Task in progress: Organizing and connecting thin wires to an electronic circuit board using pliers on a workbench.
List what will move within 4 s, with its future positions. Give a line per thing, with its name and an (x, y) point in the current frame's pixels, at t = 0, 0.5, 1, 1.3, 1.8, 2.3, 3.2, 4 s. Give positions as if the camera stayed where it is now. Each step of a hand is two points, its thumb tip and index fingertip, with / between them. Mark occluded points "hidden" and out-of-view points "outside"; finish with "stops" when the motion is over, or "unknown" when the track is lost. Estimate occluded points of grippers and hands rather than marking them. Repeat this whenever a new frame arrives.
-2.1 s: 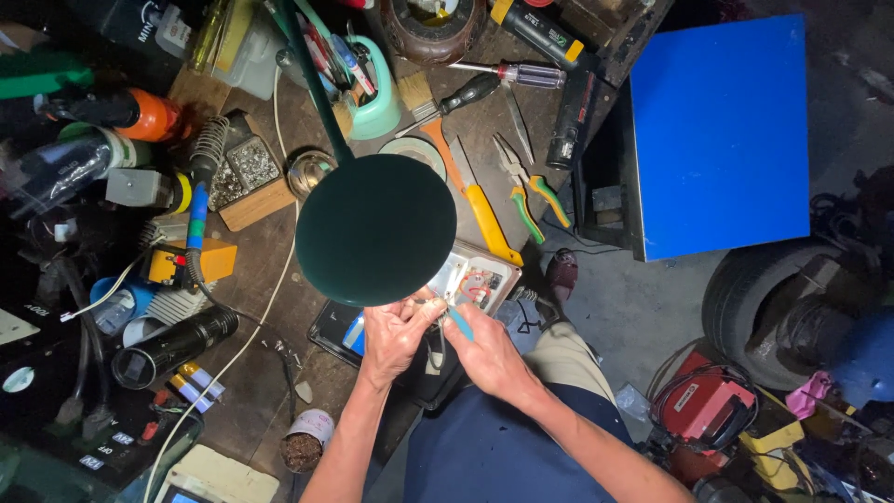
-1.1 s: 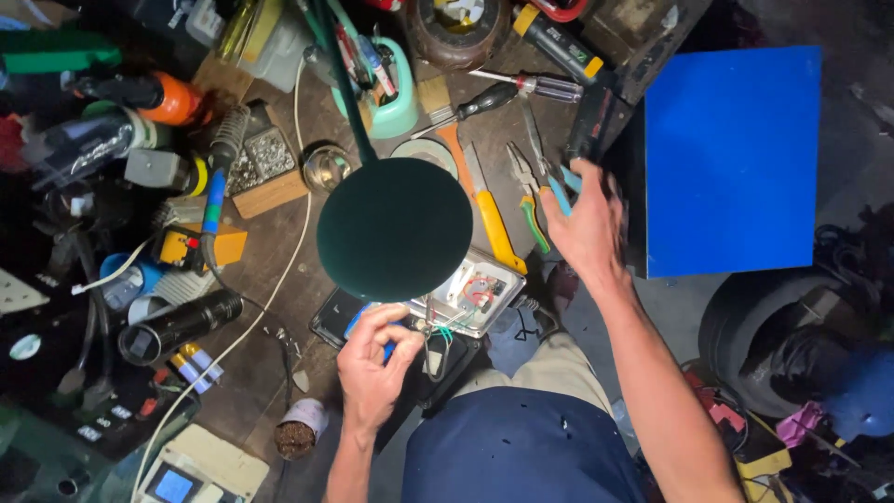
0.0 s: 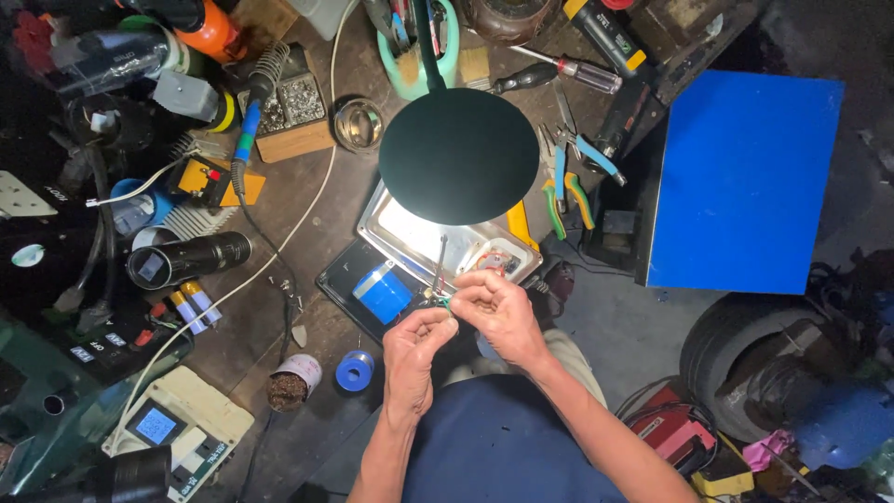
right hand: (452, 305)/(454, 285) (449, 304)/(456, 295) (473, 309)/(467, 292) (464, 309)/(458, 301) (464, 315)/(462, 321) (468, 317)/(468, 302) (454, 324)/(451, 331) (459, 327)/(459, 326)

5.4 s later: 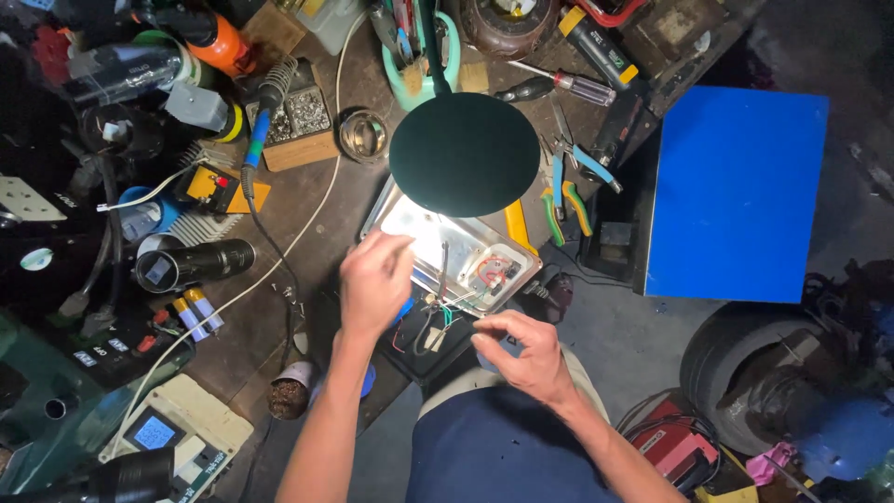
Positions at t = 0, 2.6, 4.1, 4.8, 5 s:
bundle of thin wires: (443, 310) (443, 310) (462, 317) stops
dark green desk lamp: (464, 154) (444, 163) (481, 158) stops
left hand: (406, 249)/(413, 244) (440, 239)/(426, 253) (466, 330)/(468, 325) stops
right hand: (475, 336)/(475, 328) (660, 377)/(659, 371) (484, 330)/(481, 324) stops

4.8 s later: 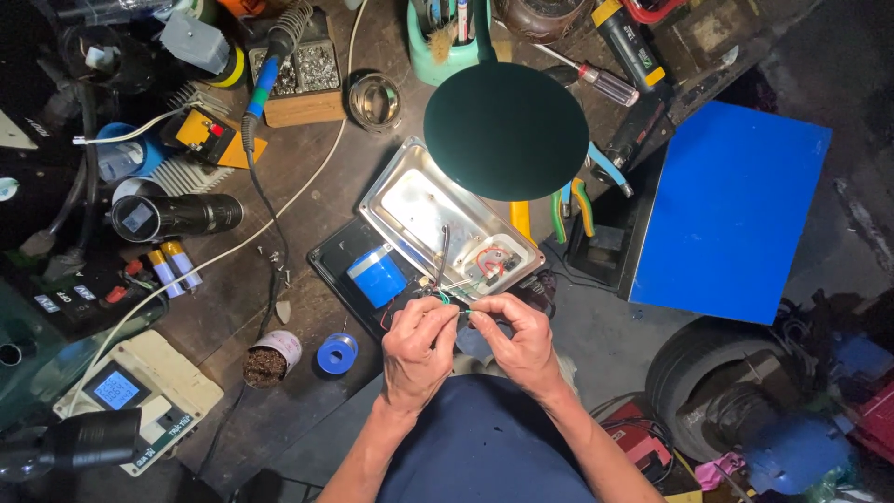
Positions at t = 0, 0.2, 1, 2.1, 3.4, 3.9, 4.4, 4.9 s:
left hand: (454, 313)/(458, 310) (453, 313)/(459, 310) (452, 314)/(459, 309) (446, 328)/(443, 312) (443, 321)/(438, 308) (444, 304)/(440, 300) stops
right hand: (474, 313)/(472, 308) (473, 312)/(471, 307) (467, 314)/(465, 313) (454, 327)/(458, 305) (470, 300)/(469, 286) (445, 283)/(437, 267) (447, 278)/(435, 264) (446, 288)/(429, 276)

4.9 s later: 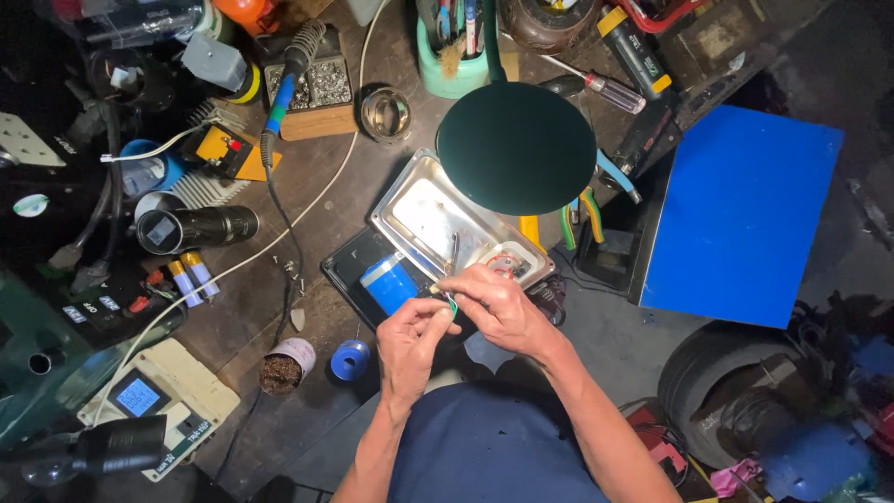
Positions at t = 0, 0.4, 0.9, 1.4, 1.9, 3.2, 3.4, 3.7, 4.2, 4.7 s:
bundle of thin wires: (453, 303) (465, 306) (470, 295) (476, 303) (473, 300) (486, 301) stops
left hand: (449, 313)/(452, 307) (459, 309)/(463, 302) (471, 307)/(470, 310) (477, 310)/(474, 313) (476, 311)/(473, 312) (486, 313)/(492, 316) (485, 313)/(492, 315) (485, 313)/(491, 312) (484, 312)/(490, 313) (483, 309)/(496, 295)
right hand: (456, 296)/(440, 285) (472, 300)/(462, 290) (476, 301)/(479, 288) (476, 305)/(483, 304) (478, 312)/(477, 296) (497, 311)/(491, 306) (499, 312)/(493, 307) (499, 311)/(492, 302) (508, 325)/(493, 302) (496, 310)/(492, 305)

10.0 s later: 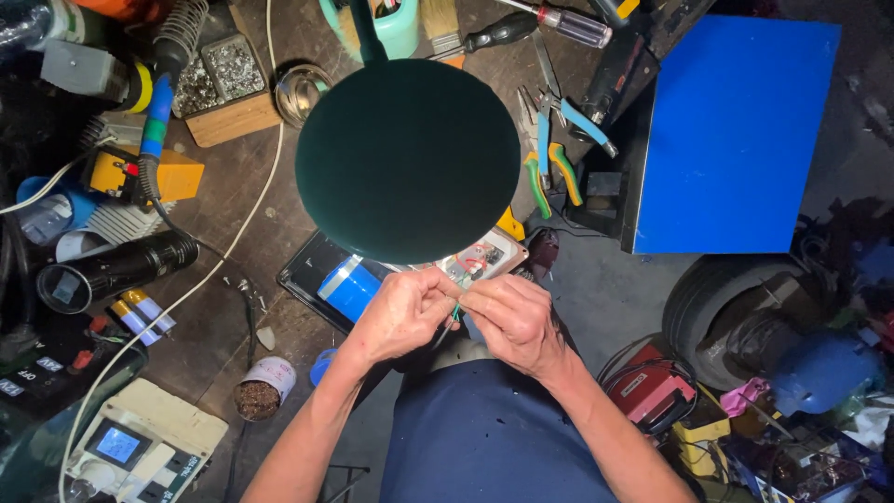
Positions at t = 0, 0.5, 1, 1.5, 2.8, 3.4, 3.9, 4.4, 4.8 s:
left hand: (451, 305)/(466, 300) (449, 307)/(464, 301) (454, 309)/(461, 285) (458, 307)/(447, 276) (463, 299)/(456, 285) (461, 295)/(453, 272) (460, 302)/(451, 279) stops

